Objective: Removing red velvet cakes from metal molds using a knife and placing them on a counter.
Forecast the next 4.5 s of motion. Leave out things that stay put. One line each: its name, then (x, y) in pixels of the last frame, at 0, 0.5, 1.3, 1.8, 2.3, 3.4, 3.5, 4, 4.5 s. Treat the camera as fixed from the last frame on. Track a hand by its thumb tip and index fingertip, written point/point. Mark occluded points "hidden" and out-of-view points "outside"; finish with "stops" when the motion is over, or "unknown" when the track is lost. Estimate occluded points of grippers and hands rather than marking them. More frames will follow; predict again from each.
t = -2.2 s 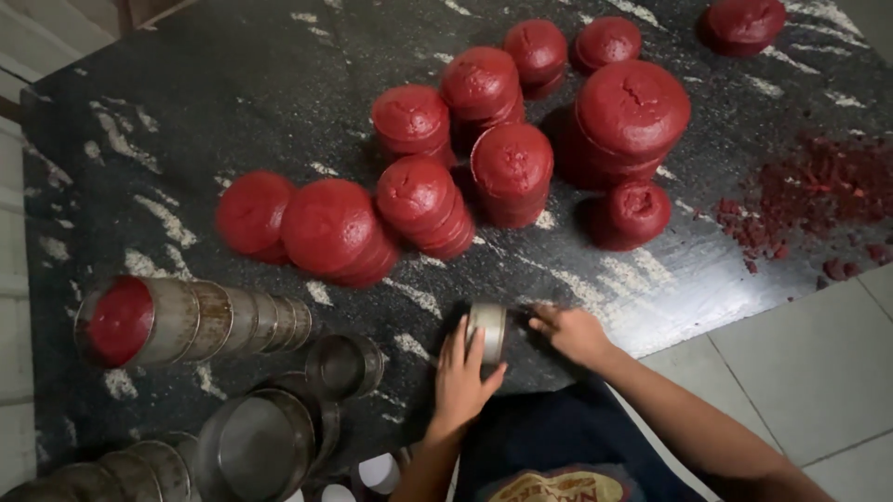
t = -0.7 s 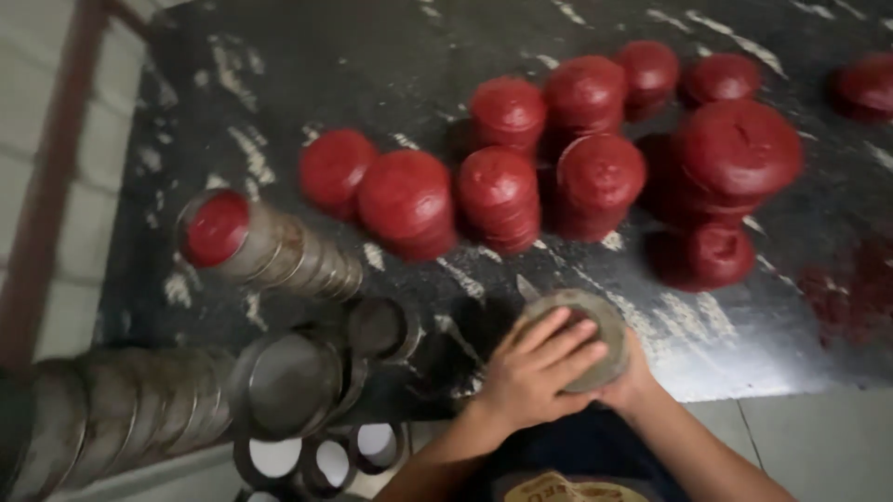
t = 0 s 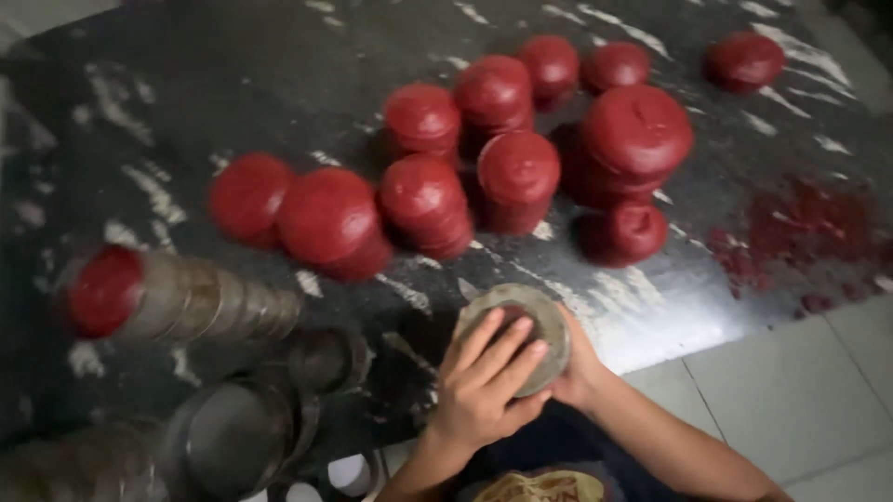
black-handled knife: (467, 290) (467, 290) (467, 290) (467, 290) (467, 290) (456, 353) (450, 368) (465, 335) (510, 304)
round metal cake mold: (513, 339) (525, 337) (387, 346) (355, 358) (274, 384) (302, 365) stops
left hand: (546, 387)/(541, 345) (557, 382)/(552, 342) (352, 373)/(369, 337) (321, 384)/(332, 361) (244, 406)/(224, 402) (355, 371)/(413, 313) (373, 366)/(426, 309) (428, 381)/(447, 318) (388, 386)/(428, 322)
right hand: (553, 301)/(513, 304) (553, 291)/(515, 301) (621, 235)/(650, 179) (625, 225)/(666, 171) (652, 279)/(670, 266) (475, 370)/(470, 353) (471, 376)/(471, 358) (487, 346)/(505, 344) (521, 320)/(530, 327)

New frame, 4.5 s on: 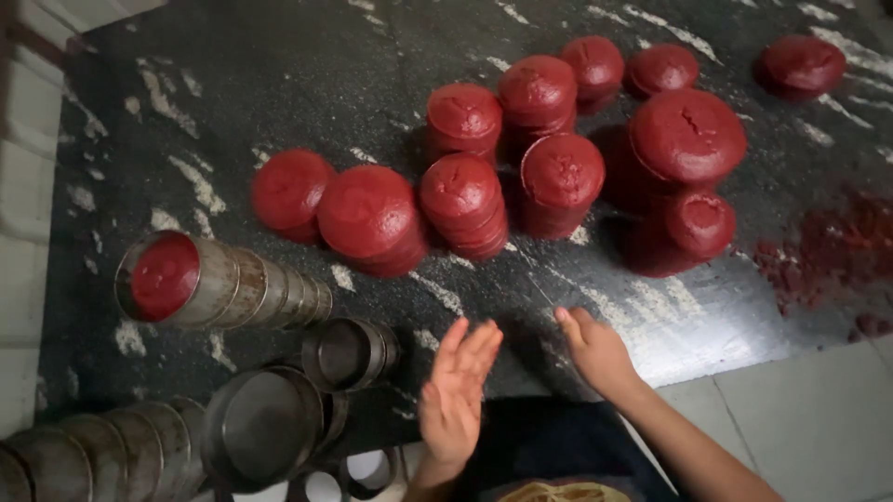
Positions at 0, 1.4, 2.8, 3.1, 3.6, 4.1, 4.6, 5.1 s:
black-handled knife: (550, 303) (516, 372) (520, 371) (517, 367) (542, 341) (558, 345) (527, 431) (566, 303)
left hand: (425, 377)/(465, 316) (411, 319)/(489, 278) (482, 370)/(522, 286) (490, 385)/(526, 300) (505, 418)/(523, 310) (530, 442)/(514, 306) (527, 336)/(613, 432) (505, 363)/(631, 479)
right hand: (555, 320)/(562, 328) (520, 381)/(535, 371) (535, 385)/(538, 376) (531, 378)/(542, 366) (557, 354)/(573, 348) (567, 359)/(580, 353) (555, 419)/(586, 378) (578, 317)/(607, 310)

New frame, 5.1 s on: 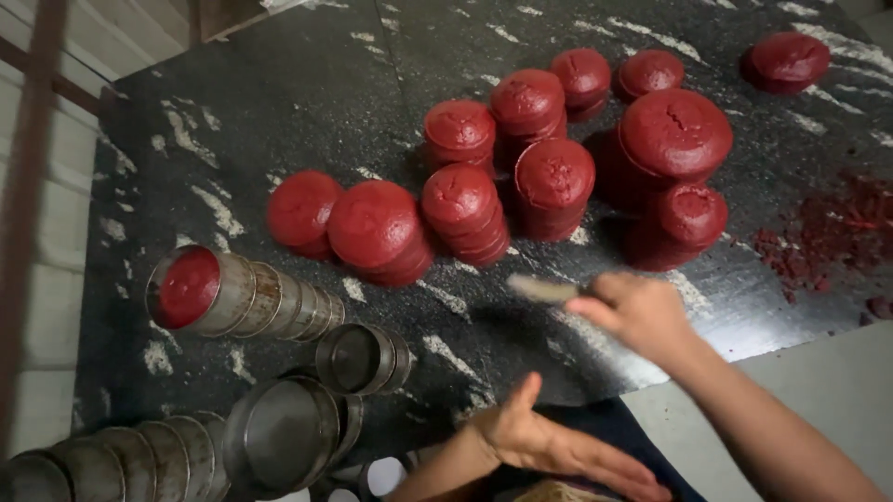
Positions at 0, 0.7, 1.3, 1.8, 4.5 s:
black-handled knife: (555, 291) (577, 344) (566, 399) (540, 420) (612, 320)
round metal cake mold: (199, 290) (199, 290) (199, 290) (199, 290) (337, 330)
small red velvet cake: (188, 286) (188, 286) (188, 286) (188, 286) (323, 326)
left hand: (505, 356)/(635, 459) (576, 451)/(648, 468) outside/(531, 471) outside (340, 355)/(334, 350)
right hand: (574, 310)/(602, 302) (590, 363)/(583, 388) (577, 427)/(577, 391) (578, 467)/(566, 424) (619, 360)/(629, 324)

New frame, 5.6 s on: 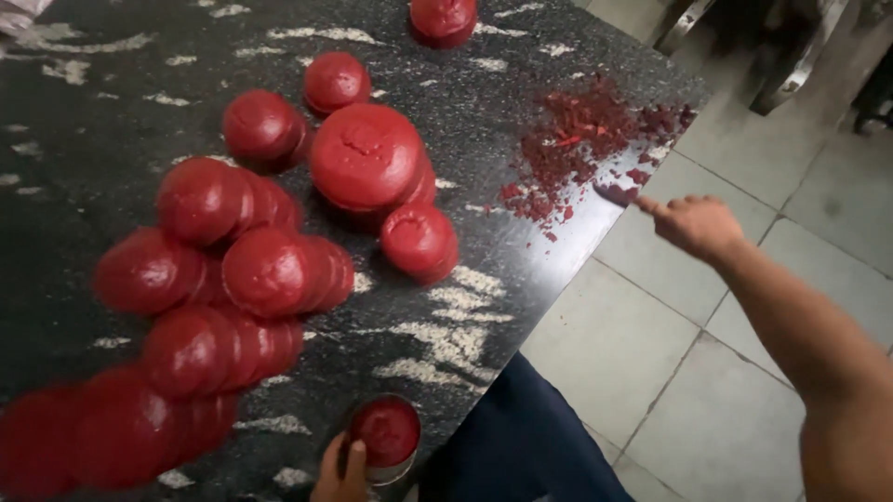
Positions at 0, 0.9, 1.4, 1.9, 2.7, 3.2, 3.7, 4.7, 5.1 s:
black-handled knife: (624, 198) (572, 247) (550, 186) (551, 165) (484, 273) (481, 310) (498, 284) (559, 200) (578, 265)
round metal cake mold: (384, 439) (418, 428) (406, 439) (389, 449) (390, 454) (387, 455) (388, 472) (409, 432) (395, 417)
small red velvet cake: (385, 430) (419, 421) (406, 431) (390, 441) (390, 446) (386, 449) (387, 466) (410, 423) (397, 410)
left hand: (361, 454)/(355, 437) (396, 443)/(375, 435) (383, 451)/(362, 447) (369, 462)/(351, 454) (378, 458)/(358, 456) (375, 459)/(353, 457) (376, 475)/(355, 475) (390, 439)/(365, 433) (373, 427)/(351, 422)
right hand: (662, 225)/(638, 199) (580, 259)/(573, 227) (555, 225)/(553, 195) (549, 196)/(556, 173) (503, 295)/(499, 258) (510, 333)/(498, 298) (525, 318)/(512, 289) (574, 242)/(568, 212) (613, 286)/(594, 263)

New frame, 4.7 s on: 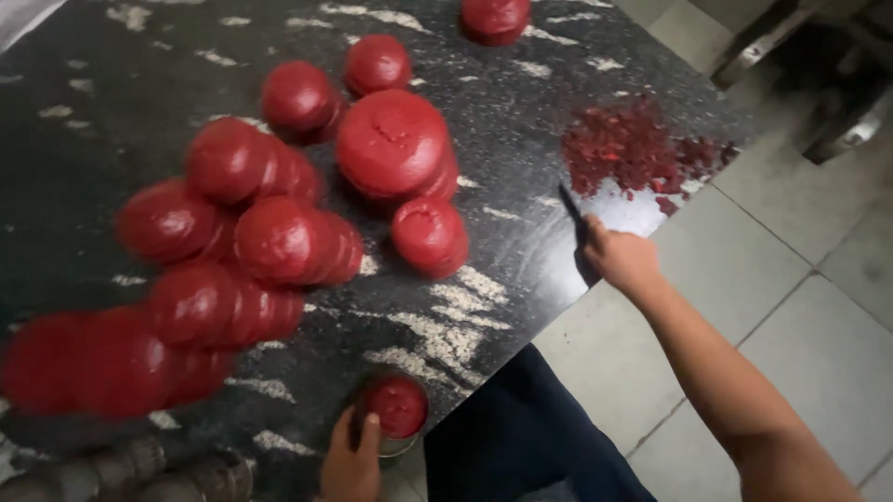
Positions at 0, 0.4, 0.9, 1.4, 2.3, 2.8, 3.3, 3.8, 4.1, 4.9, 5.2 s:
black-handled knife: (575, 213) (584, 281) (666, 214) (663, 288) (537, 338) (455, 343) (461, 346) (450, 348) (453, 363) (445, 372) (432, 362)
round metal cake mold: (391, 414) (376, 400) (386, 385) (388, 388) (411, 353) (416, 352) (428, 378) (419, 370) (417, 406) (410, 418) (406, 378)
small red velvet cake: (393, 406) (376, 395) (385, 379) (388, 377) (425, 344) hidden hidden hidden hidden hidden hidden
left hand: (373, 419)/(351, 410) (358, 406)/(339, 398) (366, 392)/(345, 381) (371, 391)/(349, 379) (409, 350)/(382, 330) (434, 357)/(399, 331) (448, 411)/(421, 383) (441, 382)/(405, 343) (439, 431)/(408, 412) (435, 440)/(397, 428) (428, 390)/(377, 359)
right hand: (584, 257)/(582, 227) (616, 307)/(600, 281) (674, 226)/(663, 242) (661, 294)/(659, 307) (568, 369)/(569, 339) (482, 367)/(473, 337) (472, 356)/(470, 343) (461, 361)/(459, 339) (461, 374)/(457, 361) (455, 384)/(452, 369) (444, 375)/(440, 352)

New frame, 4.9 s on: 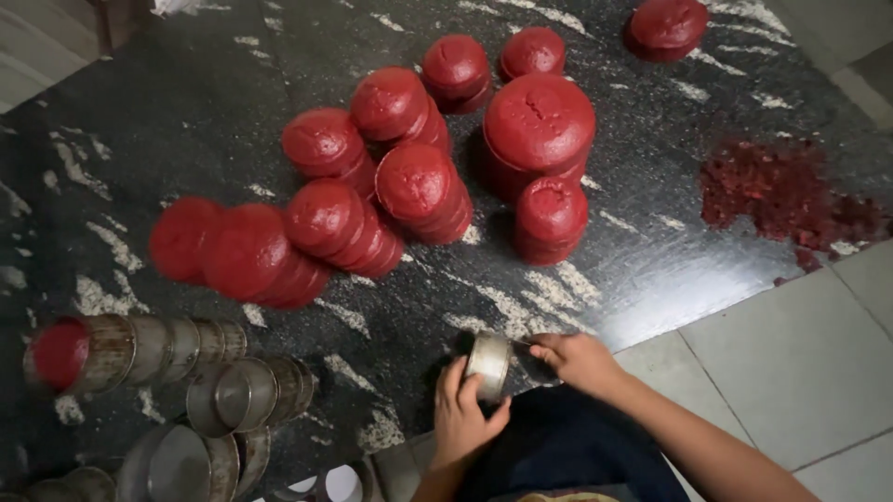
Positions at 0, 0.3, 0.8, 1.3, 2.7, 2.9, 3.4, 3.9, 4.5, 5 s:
black-handled knife: (522, 342) (517, 324) (546, 337) (545, 296) (545, 296) (545, 296) (545, 296) (566, 319) (500, 357) (529, 362)
round metal cake mold: (488, 365) (491, 331) (488, 357) (483, 333) (288, 437) (295, 464) (201, 468) (217, 418) stops
small red velvet cake: hidden hidden (510, 362) (505, 338) (434, 299) (423, 308) (430, 299) stops
metal mold with red cake: (77, 353) (77, 353) (77, 353) (77, 353) (77, 353) (77, 353) (77, 353) (77, 353) (77, 353) (50, 371)
left hand: (507, 393)/(479, 367) (510, 347)/(470, 305) (502, 386)/(454, 343) (461, 335)/(465, 315) (245, 474)/(253, 426) outside/(248, 470) outside/(148, 488) (144, 453)/(156, 436) (33, 417)/(74, 401) (14, 427)/(63, 419)
right hand: (533, 352)/(531, 340) (530, 336)/(530, 315) (555, 335)/(564, 333) (532, 316)/(511, 321) (411, 328)/(426, 275) (402, 342)/(407, 284) (516, 325)/(530, 291) (586, 325)/(596, 301) (519, 374)/(522, 349) (537, 371)/(539, 371)

